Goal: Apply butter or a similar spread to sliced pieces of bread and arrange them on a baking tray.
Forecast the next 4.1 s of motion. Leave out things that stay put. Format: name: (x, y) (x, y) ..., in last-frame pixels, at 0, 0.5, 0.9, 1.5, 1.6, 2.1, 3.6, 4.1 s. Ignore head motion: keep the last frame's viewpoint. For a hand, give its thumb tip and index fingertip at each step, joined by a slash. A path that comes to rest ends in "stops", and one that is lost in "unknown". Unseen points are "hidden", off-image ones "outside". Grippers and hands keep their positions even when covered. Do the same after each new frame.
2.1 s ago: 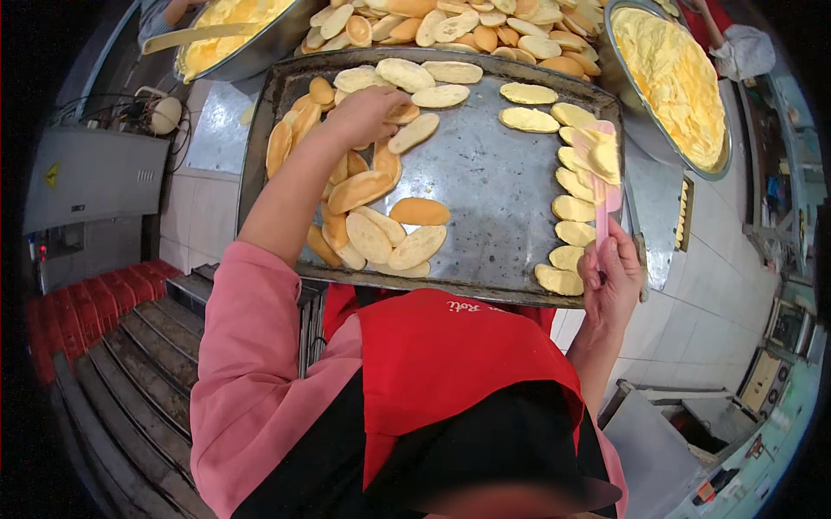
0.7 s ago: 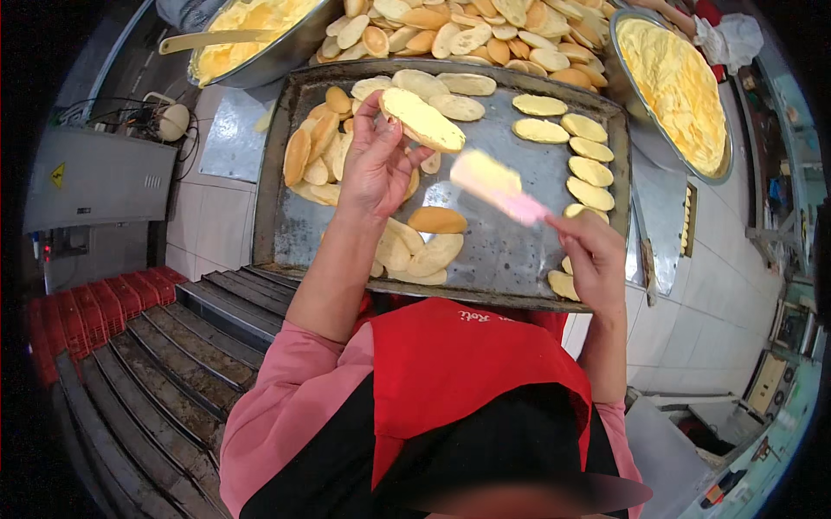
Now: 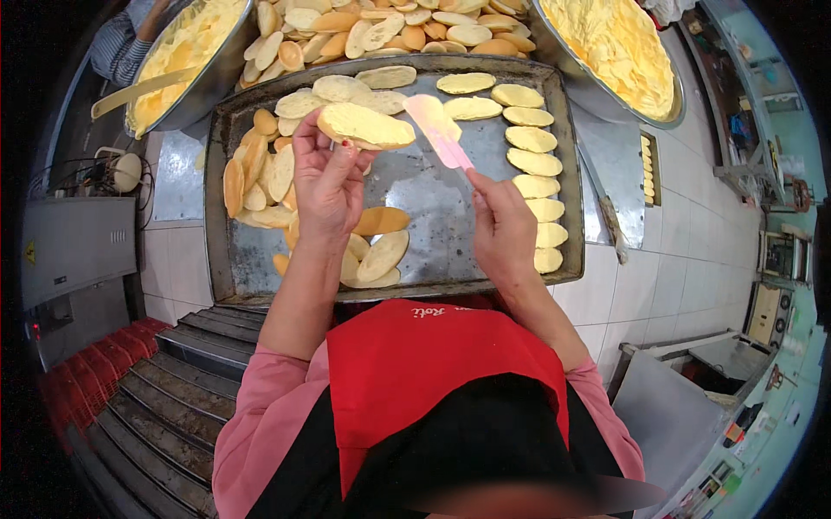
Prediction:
pink spatula: (444, 140) (452, 171) (563, 169) (575, 180) (565, 166) (658, 125) (510, 108) (476, 131)
oval bread slice: (366, 126) (380, 125) (463, 129) (469, 125) stops
oval bread slice: (380, 101) (380, 101) (380, 101) (380, 101) (380, 101) (391, 100) (468, 158) (416, 152)
pale oval bread slice: (360, 150) (360, 150) (360, 150) (360, 150) (359, 149) hidden (323, 155) (323, 155)
left hand: (349, 143)/(324, 111) (370, 150)/(337, 116) (449, 143)/(435, 124) (343, 134)/(330, 117) (355, 149)/(343, 122) (378, 114)/(383, 92) (472, 153)/(466, 135) (392, 139)/(426, 128)
right hand: (476, 199)/(469, 174) (496, 211)/(482, 196) (584, 225)/(575, 205) (592, 224)/(582, 210) (586, 217)/(577, 204) (670, 177)/(661, 166) (492, 166)/(503, 146) (493, 190)/(486, 167)

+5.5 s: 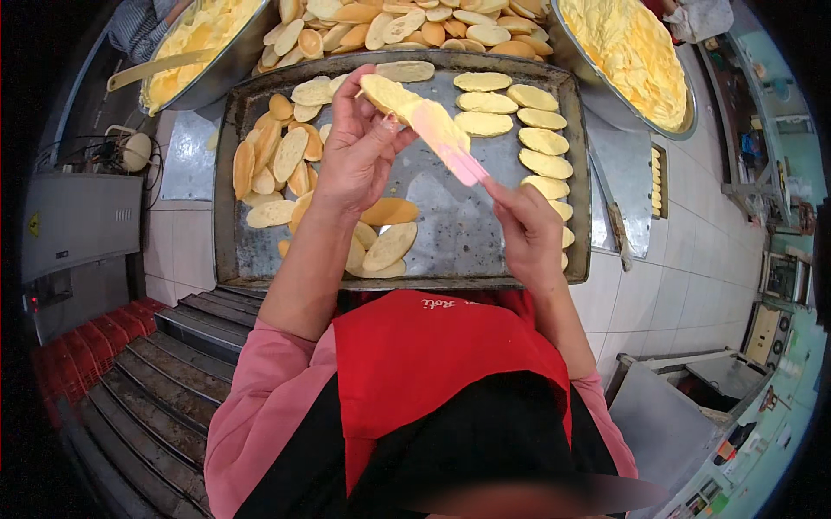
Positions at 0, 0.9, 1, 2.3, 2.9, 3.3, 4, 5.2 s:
pink spatula: (454, 152) (503, 141) (482, 128) (560, 149) (487, 112) (476, 130) (451, 142) (423, 136)
oval bread slice: (392, 99) (420, 120) (430, 128) (489, 145) stops
long oval bread slice: (304, 211) (304, 211) (304, 211) (324, 194) (429, 201) (433, 166) (414, 181) (371, 123)
left hand: (396, 117)/(373, 70) (403, 141)/(393, 105) (408, 146)/(413, 116) (327, 211)/(331, 177) (407, 162)/(434, 173) (410, 142)/(438, 140) (390, 150)/(416, 140) (359, 138)/(328, 101)
right hand: (505, 210)/(495, 186) (532, 201)/(529, 177) (532, 192)/(518, 165) (574, 209)/(567, 190) (466, 182)/(472, 164) (480, 190)/(482, 162) (501, 192)/(489, 168) (473, 198)/(460, 171)

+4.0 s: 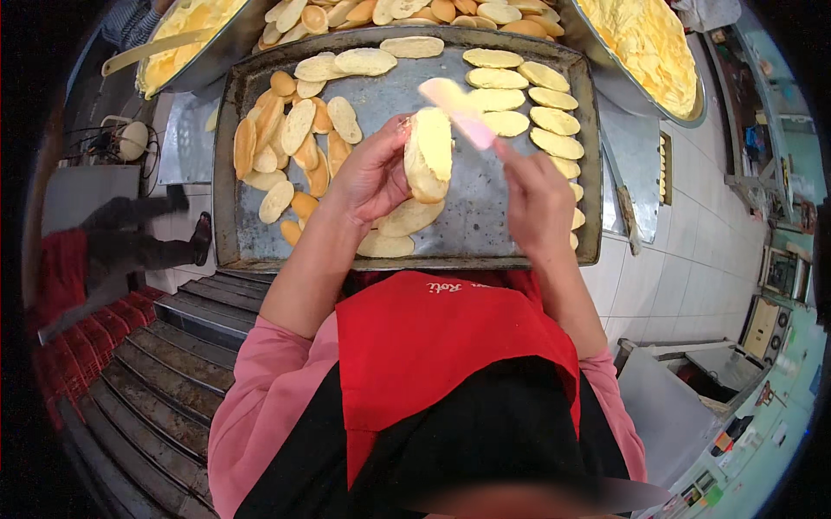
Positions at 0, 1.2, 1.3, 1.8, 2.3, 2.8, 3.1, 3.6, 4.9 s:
pink spatula: (465, 117) (437, 109) (459, 107) (436, 103) (484, 145) (519, 135) (591, 140) (617, 166) hidden
long oval bread slice: (428, 154) (387, 91) (393, 93) (419, 90) (407, 92) (449, 120) (486, 156) (498, 149) (498, 149)
oval bread slice: (412, 215) (412, 215) (412, 215) (412, 215) (412, 215) (412, 215) (412, 215) (412, 215) (414, 116)
left hand: (402, 123)/(429, 114) (371, 109)/(338, 70) (373, 111)/(350, 73) (401, 113)/(382, 69) (394, 120)/(357, 78) (425, 139)/(404, 98) (467, 165)/(456, 138) (398, 117)/(399, 95) (385, 123)/(379, 112)
right hand: (516, 170)/(505, 144) (488, 175)/(476, 146) (502, 168)/(490, 142) (500, 163)/(485, 130) (520, 202)/(509, 180) (551, 196)/(550, 165) (593, 201)/(601, 178) (615, 218)/(620, 198) (672, 49)/(677, 53)

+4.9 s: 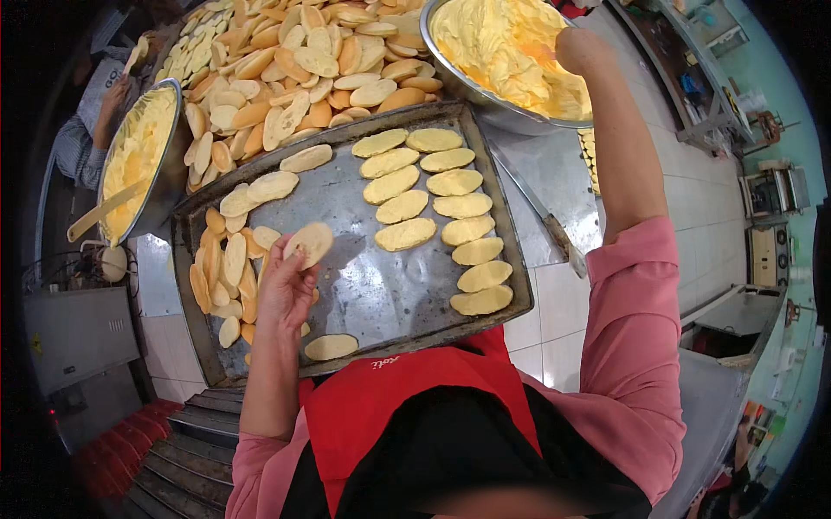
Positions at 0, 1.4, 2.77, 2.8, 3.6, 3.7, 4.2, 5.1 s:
pink spatula: hidden (402, 236) (378, 239) (379, 227) (366, 215) (361, 211) (363, 240) (377, 204)
oval bread slice: (306, 245) (330, 218) (287, 221) (288, 221) (300, 233) (304, 233) (288, 227) (258, 226)
left hand: (296, 249)/(291, 237) (312, 205)/(338, 185) (294, 222)/(282, 184) (292, 221)/(281, 184) (301, 221)/(300, 189) (302, 222)/(303, 190) (293, 223)/(291, 190) (283, 222)/(244, 190)
right hand: (555, 44)/(563, 44) (468, 272)/(451, 253) (442, 265)/(424, 249) (441, 263)/(424, 247) (438, 253)/(410, 236) (434, 252)/(407, 234) (438, 258)/(412, 245) (432, 244)/(420, 226)

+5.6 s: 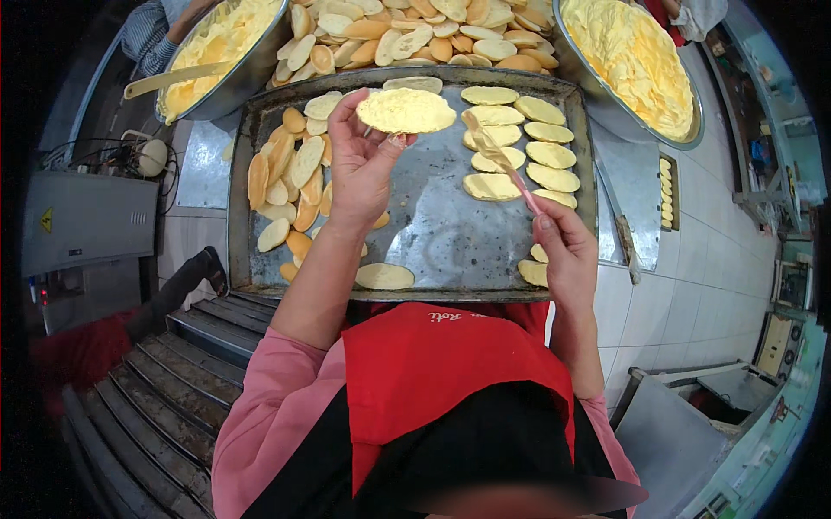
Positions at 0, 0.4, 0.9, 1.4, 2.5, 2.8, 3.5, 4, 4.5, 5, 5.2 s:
pink spatula: (501, 158) (565, 160) (595, 183) (542, 167) (453, 189) (462, 149) (452, 169) (439, 138) (462, 153) (576, 188) (585, 200)
oval bread slice: (406, 110) (447, 196) (496, 209) stops
oval bread slice: hidden (357, 189) (357, 189) (362, 194) (407, 169) (420, 188) (376, 131) (381, 136) (389, 135) (476, 245) (493, 242)
left hand: (403, 137)/(367, 92) (432, 208)/(430, 164) (477, 227)/(466, 200) (354, 195)/(359, 175) (385, 153)/(408, 144) (401, 162)/(423, 148) (363, 139)/(347, 104) (379, 152)/(347, 116) (386, 152)/(351, 117) (456, 247)/(455, 219) (470, 256)/(465, 231)
right hand: (536, 220)/(528, 200) (590, 226)/(589, 205) (611, 248)/(611, 229) (564, 231)/(564, 208) (500, 229)/(489, 209) (506, 198)/(495, 175) (497, 222)/(482, 198) (482, 196)/(474, 172) (492, 206)/(485, 184) (590, 252)/(586, 229) (598, 260)/(596, 238)

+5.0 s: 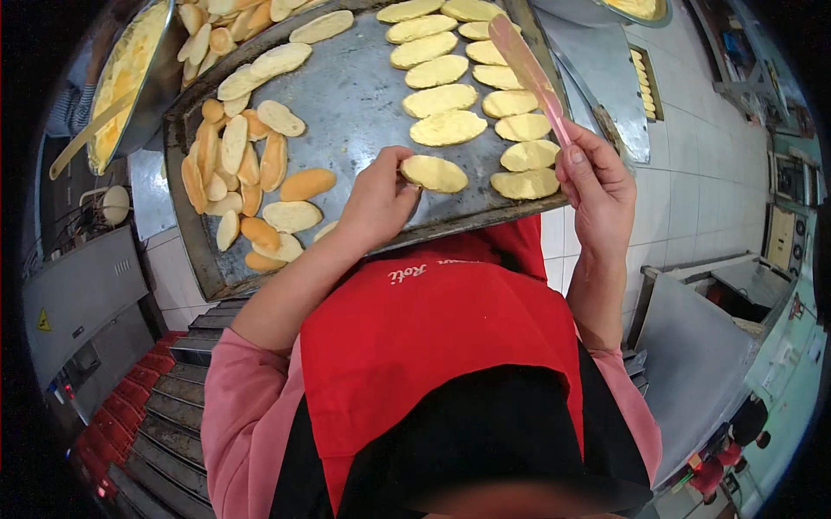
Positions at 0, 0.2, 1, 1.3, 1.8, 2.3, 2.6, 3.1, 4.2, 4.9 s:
pink spatula: (534, 80) (548, 92) (554, 110) (561, 74) outside outside (539, 12) (398, 72) (397, 62) (531, 101)
oval bread slice: (434, 173) (454, 164) (465, 161) stops
oval bread slice: (273, 161) (273, 161) (273, 161) (277, 148) (242, 151) (320, 83) (390, 40) (358, 90) (285, 77) (416, 206)
left hand: (414, 180)/(405, 151) (434, 186)/(422, 161) (275, 151)/(271, 138) (286, 160)/(271, 147) (218, 151)/(223, 130) (297, 72)/(315, 52) (354, 35)/(381, 15) (317, 71)/(344, 50) (296, 94)/(253, 63) (390, 211)/(392, 184)
right hand: (569, 151)/(558, 125) (581, 160)/(573, 134) (584, 164)/(575, 145) (598, 137)/(589, 116) outside outside (570, 76)/(563, 50) (507, 116)/(467, 90) (472, 109)/(445, 83) (573, 167)/(562, 142)

